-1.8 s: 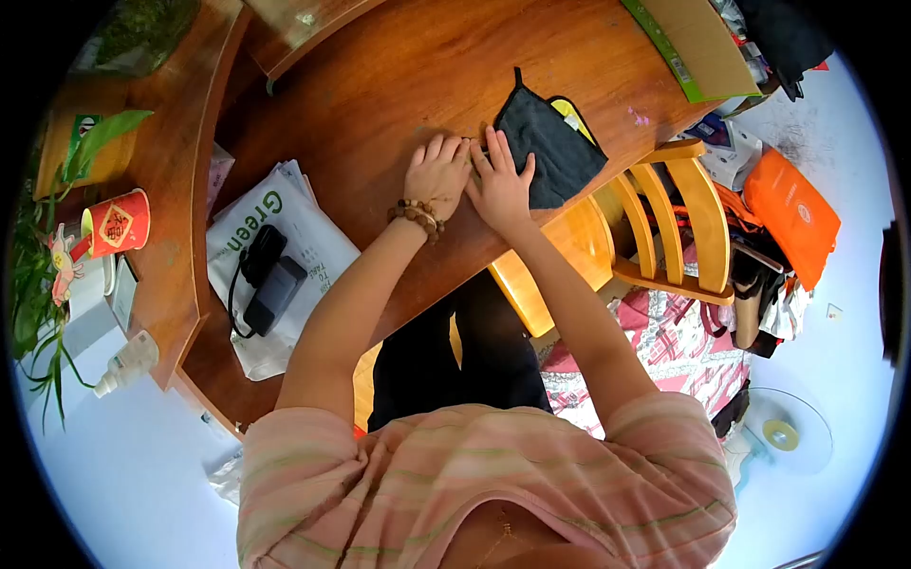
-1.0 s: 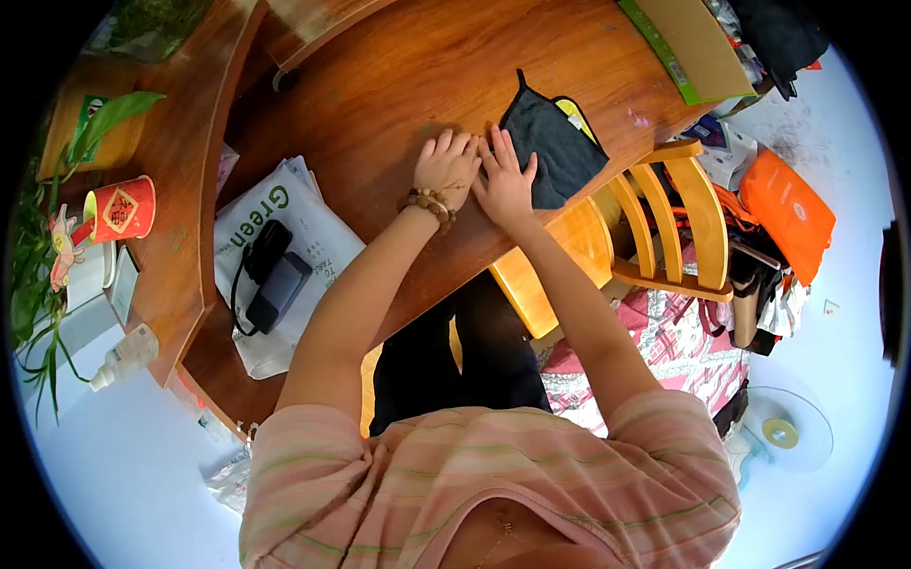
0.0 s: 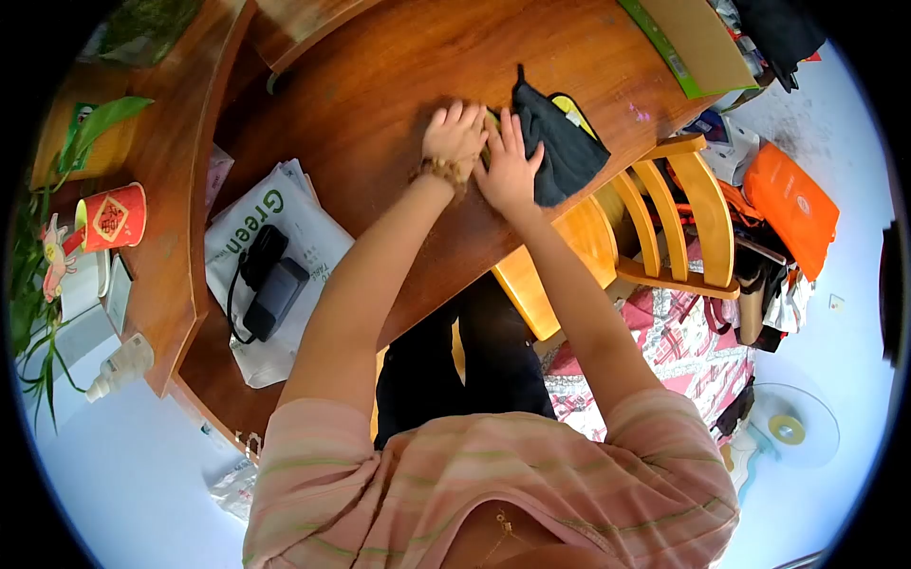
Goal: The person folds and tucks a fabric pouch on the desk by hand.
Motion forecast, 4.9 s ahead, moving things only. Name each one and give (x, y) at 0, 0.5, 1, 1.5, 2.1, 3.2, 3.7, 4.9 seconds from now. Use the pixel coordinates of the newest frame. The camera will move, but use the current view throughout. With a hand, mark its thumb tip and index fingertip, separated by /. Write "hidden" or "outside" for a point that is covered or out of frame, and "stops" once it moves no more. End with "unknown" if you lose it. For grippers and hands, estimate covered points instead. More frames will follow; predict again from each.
dark gray and yellow cloth: (547, 144) (509, 156) (504, 136) (499, 129) (510, 128) (490, 146) (407, 136) (394, 143)
left hand: (484, 130)/(481, 105) (433, 170)/(427, 150) (425, 142)/(420, 121) (427, 125)/(421, 104) (446, 116)/(443, 93) (411, 155)/(399, 131) (341, 105)/(328, 93) (343, 106)/(327, 97)
right hand: (473, 155)/(491, 117) (432, 195)/(438, 156) (424, 170)/(431, 131) (424, 153)/(431, 114) (443, 146)/(454, 104) (451, 182)/(447, 152) (359, 168)/(357, 129) (378, 170)/(375, 133)

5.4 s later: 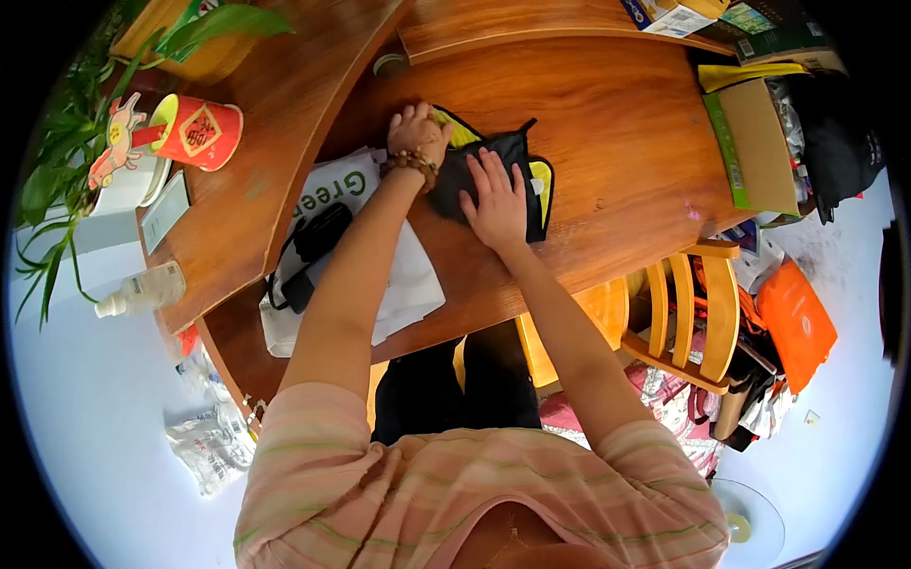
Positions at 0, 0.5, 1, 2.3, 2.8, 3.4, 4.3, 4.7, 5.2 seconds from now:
dark gray and yellow cloth: (487, 174) (487, 172) (522, 199) (593, 210) stops
left hand: (448, 123)/(431, 105) (451, 131)/(432, 109) (547, 152)/(544, 124) (639, 170)/(642, 148) (637, 186)/(631, 156) (639, 176)/(636, 146) (634, 173)/(632, 145) (636, 170)/(634, 142) (629, 181)/(631, 151)
right hand: (463, 191)/(473, 155) (464, 191)/(473, 157) (490, 220)/(512, 193) (623, 221)/(640, 210) stops

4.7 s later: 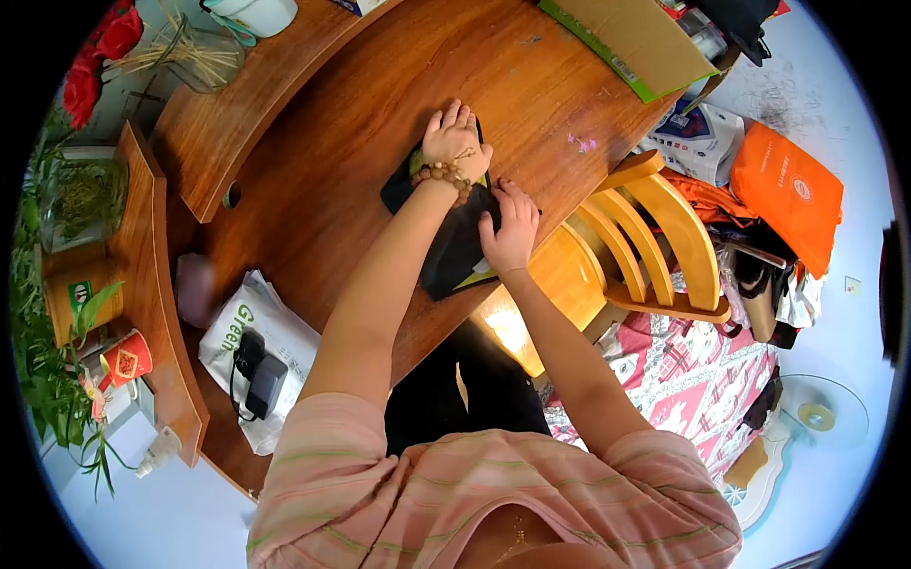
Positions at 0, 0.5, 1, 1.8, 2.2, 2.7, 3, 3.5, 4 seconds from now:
left hand: (480, 143)/(467, 113) (476, 161)/(464, 126) (465, 197)/(452, 157) (458, 171)/(447, 144) (460, 172)/(448, 144) (464, 156)/(451, 127) (466, 164)/(455, 136) (476, 159)/(464, 130) (487, 150)/(476, 122)

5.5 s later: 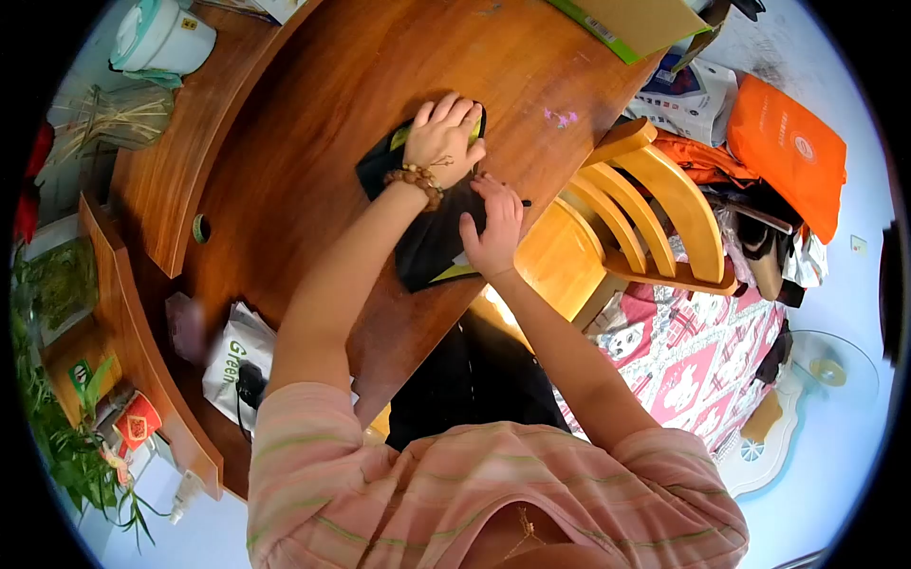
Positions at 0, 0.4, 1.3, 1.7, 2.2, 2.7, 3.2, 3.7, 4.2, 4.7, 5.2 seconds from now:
dark gray and yellow cloth: (428, 201) (426, 197) (428, 202) (429, 198) (429, 150) (429, 144) (429, 137) (421, 117) (420, 104) (454, 80) (466, 69)
left hand: (476, 139)/(478, 108) (465, 145)/(469, 111) (456, 156)/(455, 120) (444, 151)/(444, 113) (439, 87)/(429, 57) (443, 80)/(430, 52) (445, 66)/(431, 39) (444, 46)/(413, 17) (422, 35)/(415, 12) (487, 19)/(489, 3) (500, 16)/outside
right hand: (466, 216)/(477, 184) (466, 216)/(475, 186) (466, 217)/(474, 186) (471, 210)/(481, 180) (491, 163)/(500, 126) (494, 164)/(501, 127) (496, 166)/(502, 131) (494, 166)/(501, 131) (511, 164)/(521, 144) stops

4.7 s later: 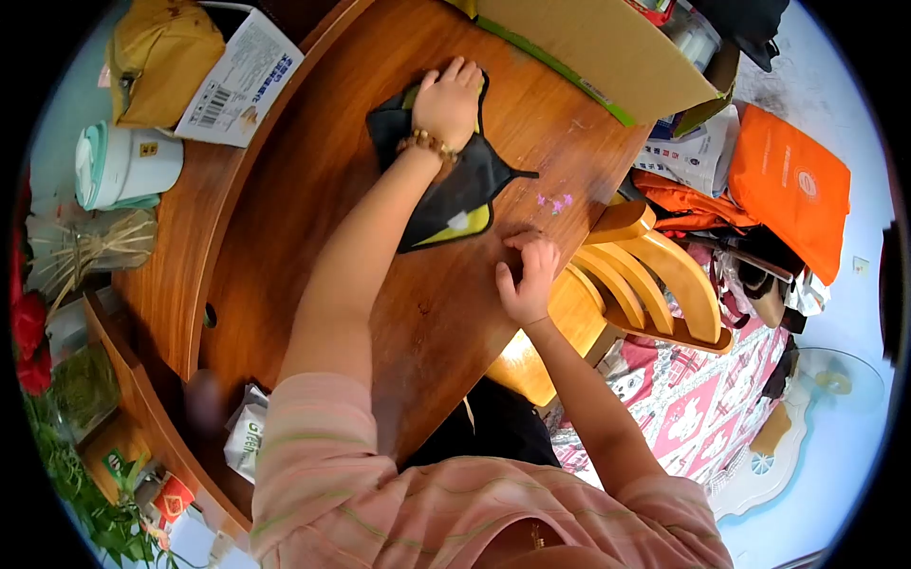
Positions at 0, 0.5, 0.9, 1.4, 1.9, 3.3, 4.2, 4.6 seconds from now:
dark gray and yellow cloth: (443, 165) (455, 150) (454, 153) (460, 151) (457, 156) (457, 148) stops
left hand: (473, 91)/(475, 70) (487, 84)/(489, 59) (488, 93)/(486, 63) (492, 90)/(482, 60) (472, 102)/(478, 74) (472, 94)/(476, 62) (473, 104)/(481, 72) (470, 102)/(474, 71)

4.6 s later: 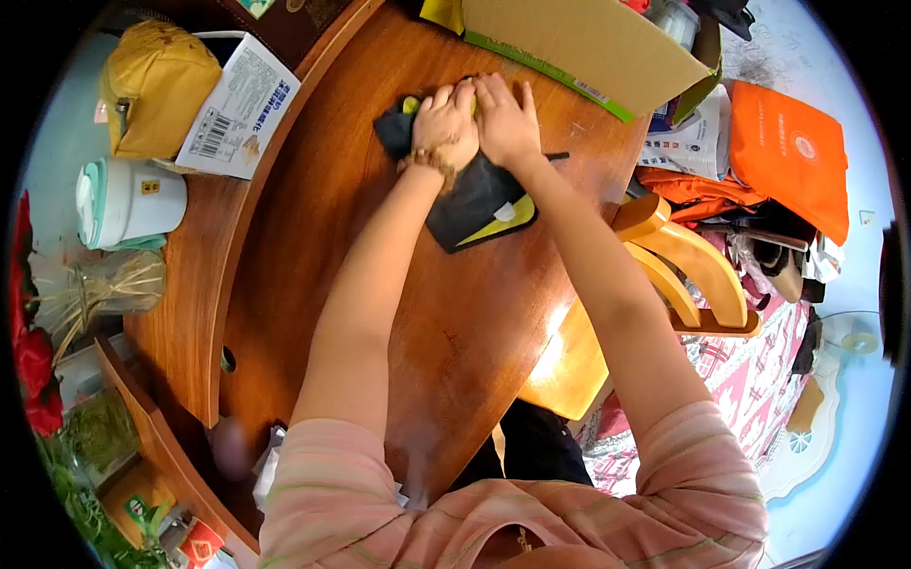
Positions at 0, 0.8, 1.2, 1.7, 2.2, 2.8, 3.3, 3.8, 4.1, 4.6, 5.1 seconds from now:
dark gray and yellow cloth: (465, 166) (457, 187) (464, 202) (434, 168) (433, 165) (442, 180) (448, 195) (446, 176) (451, 150) (481, 195) (500, 166)
left hand: (470, 118)/(469, 86) (459, 131)/(459, 103) (470, 157)/(466, 123) (425, 101)/(413, 78) (430, 115)/(421, 86) (439, 132)/(427, 104) (448, 140)/(434, 110) (443, 136)/(428, 103) (440, 96)/(423, 63) (489, 141)/(479, 105) (511, 122)/(509, 90)
right hand: (478, 113)/(476, 83) (462, 131)/(463, 96) (471, 160)/(473, 120) (431, 107)/(424, 79) (438, 119)/(431, 90) (446, 135)/(438, 107) (450, 148)/(444, 117) (447, 136)/(441, 107) (449, 89)/(438, 65) (497, 146)/(492, 120) (515, 127)/(517, 100)

